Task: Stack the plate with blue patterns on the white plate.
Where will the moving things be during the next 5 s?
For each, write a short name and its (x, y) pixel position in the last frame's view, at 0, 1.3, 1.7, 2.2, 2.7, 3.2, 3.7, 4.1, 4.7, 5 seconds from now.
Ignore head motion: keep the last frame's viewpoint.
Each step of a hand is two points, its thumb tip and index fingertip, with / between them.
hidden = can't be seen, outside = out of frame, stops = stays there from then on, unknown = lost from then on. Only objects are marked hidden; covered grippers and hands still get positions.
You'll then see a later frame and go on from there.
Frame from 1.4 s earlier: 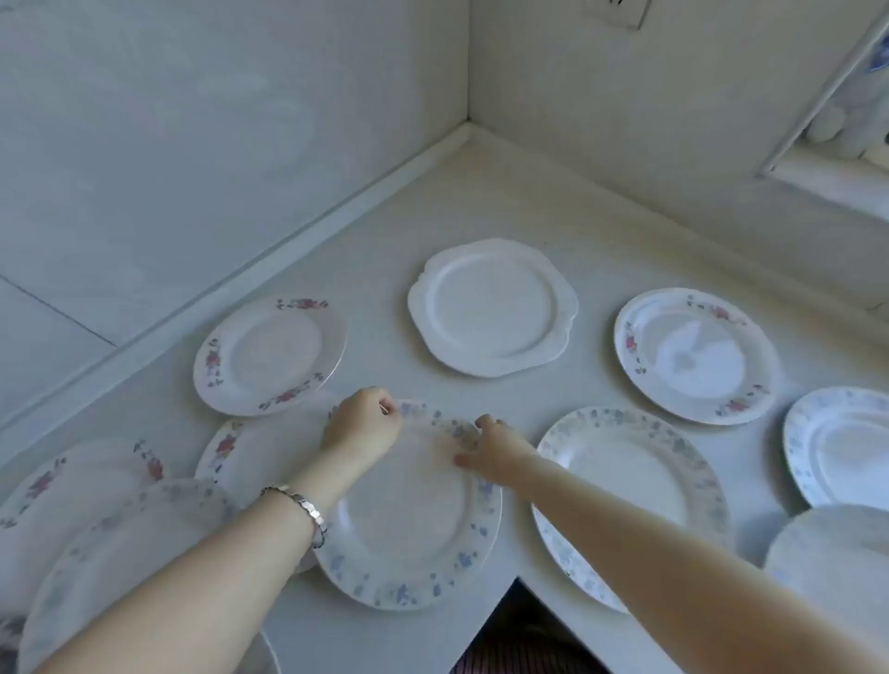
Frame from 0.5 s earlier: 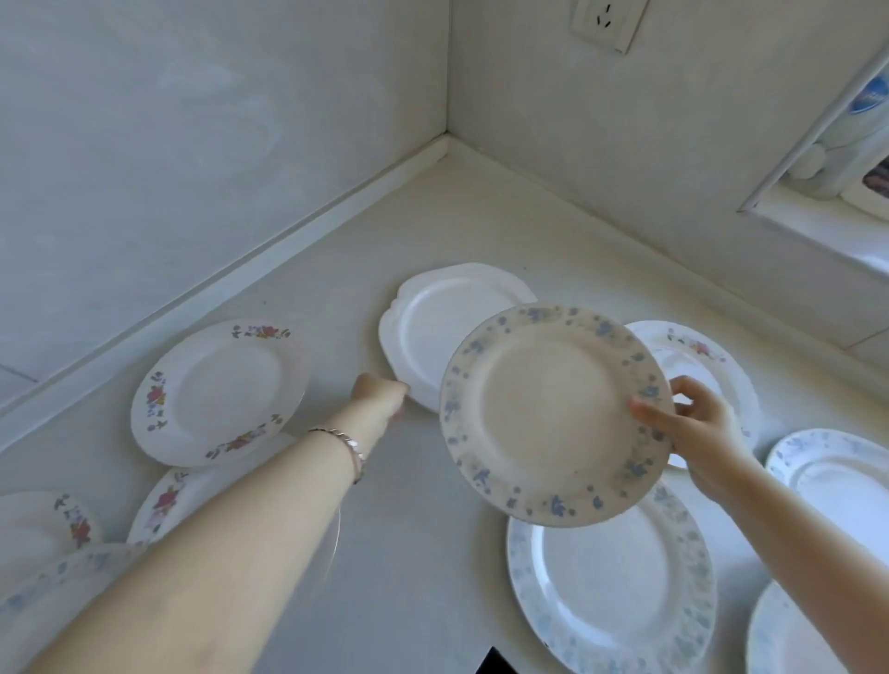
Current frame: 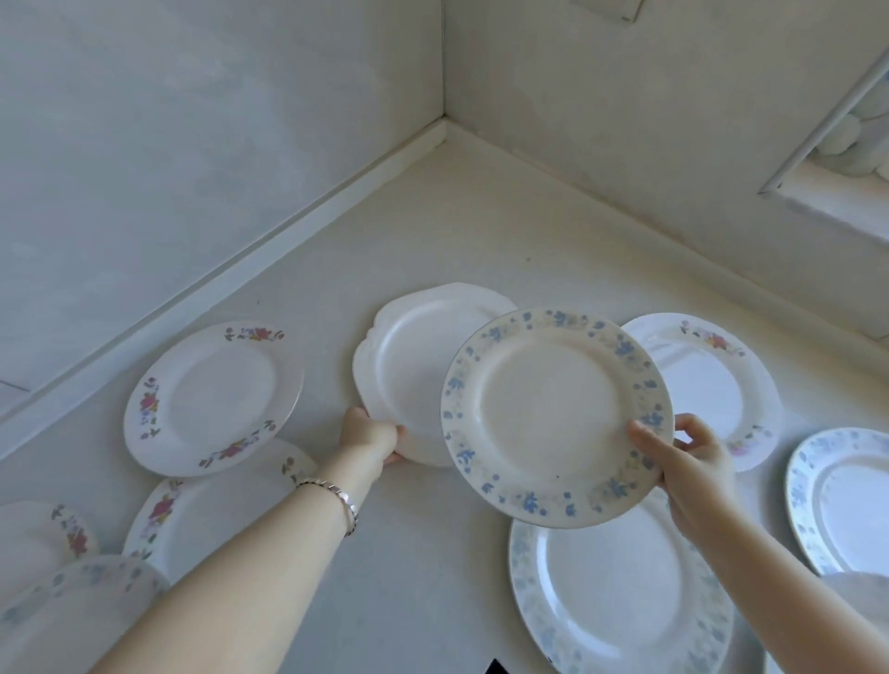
white scalloped plate: (439, 372) (432, 436) (434, 438) (433, 436) (459, 476) (487, 519) stops
blue floral plate: (557, 417) (434, 420) (437, 421) (437, 421) (437, 421) hidden hidden hidden hidden hidden
blue and grey leaf-patterned plate: (620, 581) (620, 581) (622, 586) (658, 587) (602, 476) (509, 523) (503, 524) (502, 518) stops
pink floral plate: (699, 389) (699, 389) (699, 389) (699, 389) (699, 389) (699, 389) (699, 389) (699, 389) (692, 387) (623, 418)
left hand: (400, 433)/(388, 416) (374, 481)/(355, 431) (372, 487)/(356, 437) (371, 497)/(356, 470) (403, 530)/(378, 491) (404, 558)/(393, 493) (418, 536)/(415, 483) (427, 498)/(405, 468) (422, 497)/(415, 463) (416, 455)/(409, 436)
right hand: (629, 422)/(654, 437) (507, 435)/(542, 459) (633, 521)/(674, 490) (691, 495)/(723, 504) (684, 437)/(729, 461) (583, 504)/(609, 524) (595, 506)/(595, 526) (586, 499)/(594, 485) (680, 428)/(682, 419) (665, 495)/(665, 470)

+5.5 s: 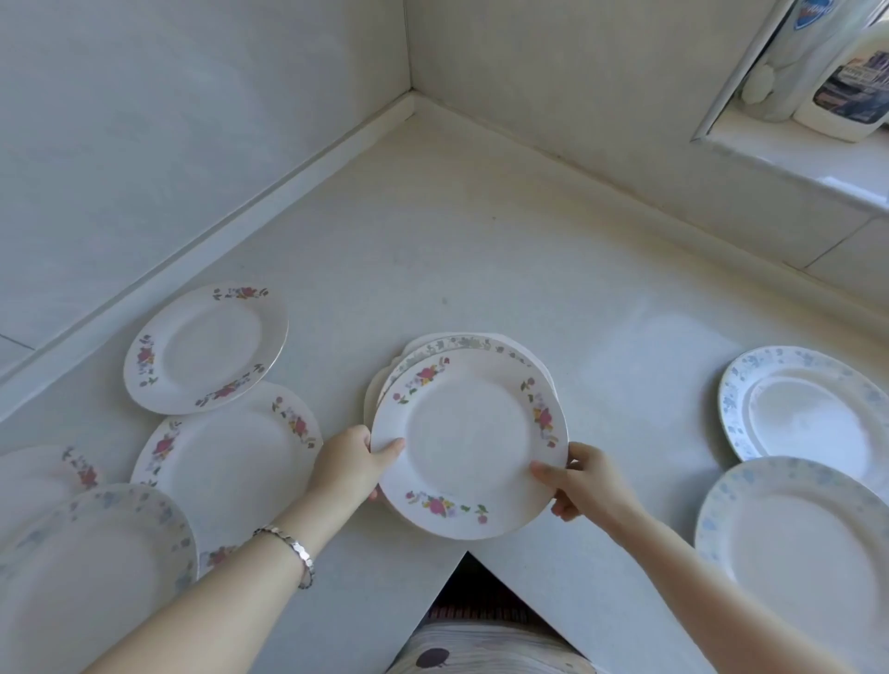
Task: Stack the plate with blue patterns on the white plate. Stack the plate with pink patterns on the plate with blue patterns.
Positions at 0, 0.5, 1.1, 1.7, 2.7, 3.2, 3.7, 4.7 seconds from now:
blue floral plate: (86, 586) (86, 586) (86, 586) (63, 631) (378, 391) (481, 416) (485, 433) (473, 437)
pink floral plate: (206, 347) (206, 347) (206, 347) (206, 347) (198, 347) (215, 344) (297, 362) (405, 389)
left hand: (401, 435)/(368, 456) (401, 426)/(380, 416) (281, 459)/(293, 454) outside/(16, 613) (206, 396)/(209, 384) (193, 420)/(188, 399) (265, 434)/(262, 411) (337, 455)/(339, 431)
right hand: (533, 467)/(539, 469) (534, 447)/(560, 421) (376, 456)/(369, 444) (166, 556)/(180, 556) (473, 342)/(458, 363) (566, 388)/(560, 401) (572, 402)/(566, 429) (534, 359)/(534, 356)

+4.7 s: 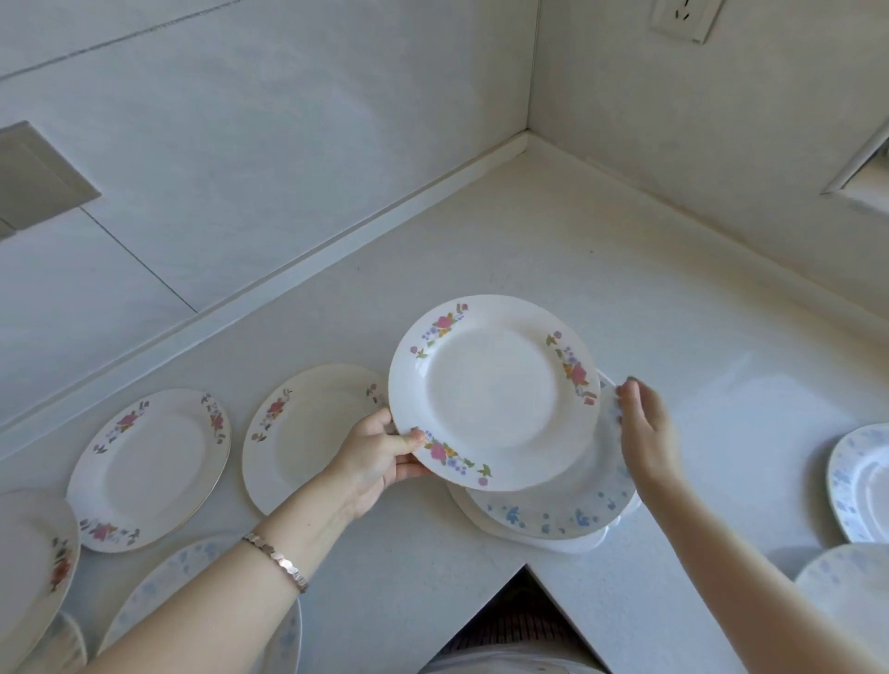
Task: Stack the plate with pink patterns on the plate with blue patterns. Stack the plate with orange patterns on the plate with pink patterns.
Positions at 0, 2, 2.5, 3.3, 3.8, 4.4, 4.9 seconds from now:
pink floral plate: (493, 392) (546, 444) (546, 444) hidden hidden hidden hidden
pink floral plate: (322, 441) (325, 441) (323, 421) (557, 453) (545, 440) (550, 433) (550, 433)
blue floral plate: (201, 625) (201, 625) (201, 625) (201, 625) (201, 625) (201, 625) outside
orange floral plate: (22, 573) (22, 573) (22, 573) (22, 573) (22, 573) (22, 573) outside
left hand: (426, 437)/(431, 417) (325, 489)/(332, 486) (338, 474)/(323, 468) (484, 473)/(485, 467) (472, 457)/(452, 462) (314, 485)/(317, 503) outside
right hand: (622, 385)/(620, 385) (605, 428)/(630, 406) (604, 429)/(631, 405) (622, 459)/(646, 444) (609, 438)/(638, 427) (409, 484)/(402, 471) (216, 551)/(257, 537)

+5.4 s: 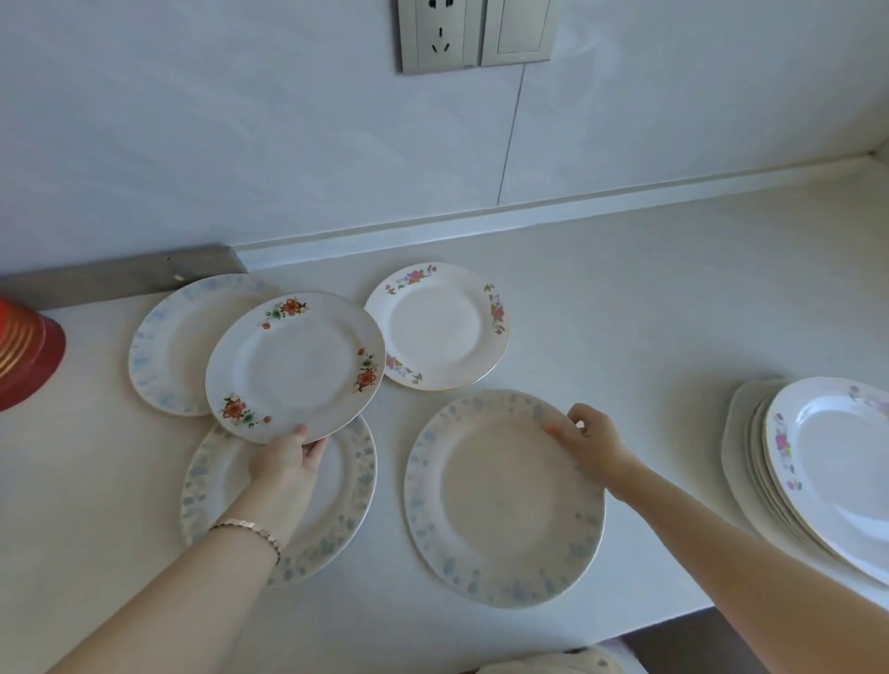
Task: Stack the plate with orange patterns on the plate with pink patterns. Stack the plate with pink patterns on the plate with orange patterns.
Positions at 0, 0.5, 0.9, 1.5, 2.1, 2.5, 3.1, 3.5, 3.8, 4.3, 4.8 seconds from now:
blue floral plate: (504, 497) (780, 447) outside outside outside hidden hidden hidden hidden hidden hidden
orange floral plate: (294, 367) (573, 330) (853, 363) (870, 357) outside outside (863, 488) (856, 489) (846, 479) stops
left hand: (311, 425)/(305, 417) (508, 398)/(511, 371) (737, 412)/(754, 390) (768, 405)/(787, 381) (812, 448)/(832, 427) (810, 470)/(813, 463) (806, 428)/(751, 404) (817, 426)/(765, 403) (713, 406)/(716, 418) (337, 415)/(355, 412) (349, 412)/(343, 378)
right hand: (543, 419)/(568, 437) (865, 432)/(882, 470) outside outside outside outside outside outside (841, 408)/(817, 391) (472, 363)/(479, 374) (466, 364)/(477, 350)

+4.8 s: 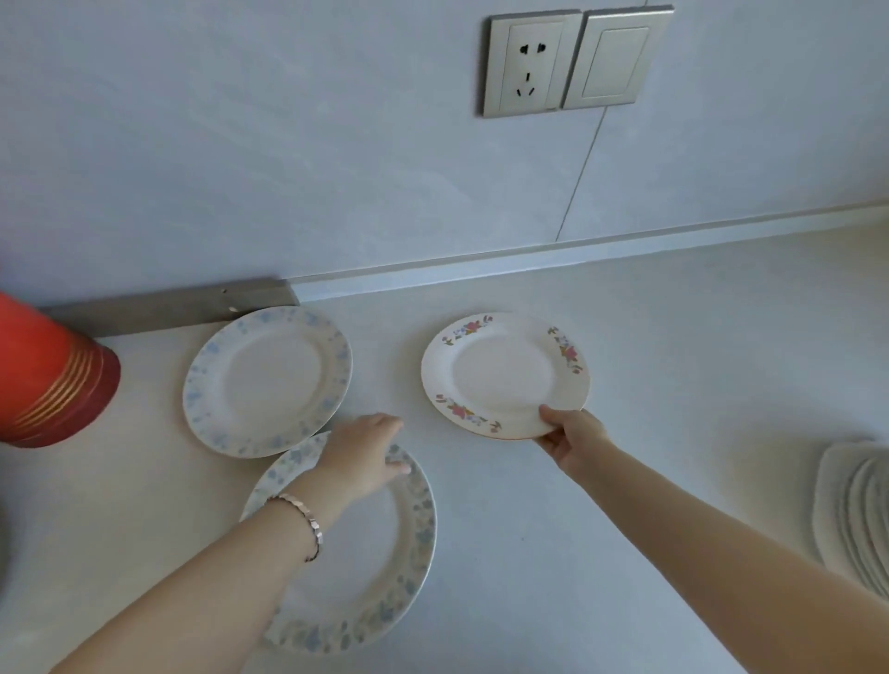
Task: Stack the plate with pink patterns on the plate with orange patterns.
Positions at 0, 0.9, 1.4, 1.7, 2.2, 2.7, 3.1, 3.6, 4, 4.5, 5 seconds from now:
pink floral plate: (506, 375) (799, 424) outside outside outside outside hidden hidden hidden hidden hidden
blue and grey leaf-patterned plate: (338, 542) (546, 483) (845, 392) outside outside outside outside outside outside outside outside
left hand: (409, 461)/(401, 422) (563, 367)/(537, 386) (788, 332)/(804, 383) (852, 304)/(874, 357) (863, 331)/(878, 387) outside/(885, 420) outside outside outside/(884, 456) outside (806, 482)/(792, 483)
right hand: (534, 415)/(543, 399) (868, 484)/(881, 461) outside outside outside outside outside outside outside outside outside

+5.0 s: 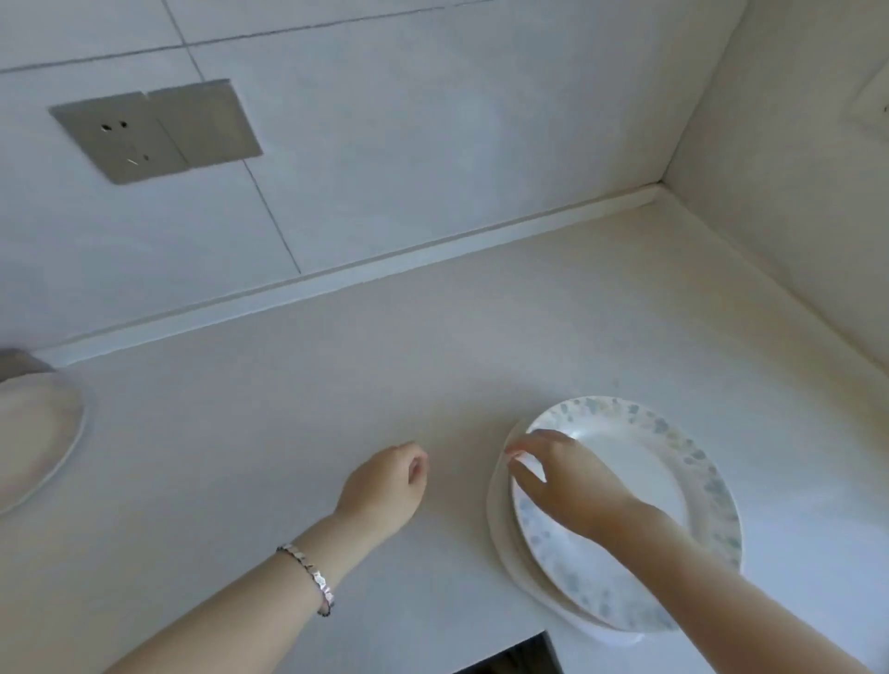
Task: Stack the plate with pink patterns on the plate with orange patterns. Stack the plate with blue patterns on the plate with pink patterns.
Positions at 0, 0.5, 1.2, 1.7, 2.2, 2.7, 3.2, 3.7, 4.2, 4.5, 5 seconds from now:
blue floral plate: (25, 438) (25, 438) (20, 445) (317, 407) (624, 506) (600, 503) (599, 508) (589, 494) stops
left hand: (420, 458)/(425, 460) (11, 555)/(14, 556) outside (217, 467)/(217, 449) (529, 502)/(545, 491) (510, 483)/(503, 483) (573, 419)/(552, 415) (722, 535)/(737, 498) outside outside (864, 590)/outside
right hand: (511, 455)/(500, 447) (116, 515)/(131, 512) (142, 483)/(153, 484) (434, 396)/(423, 409) (723, 554)/(742, 522) (698, 563)/(723, 526) (691, 544)/(738, 517) (759, 635)/(748, 616) outside outside outside

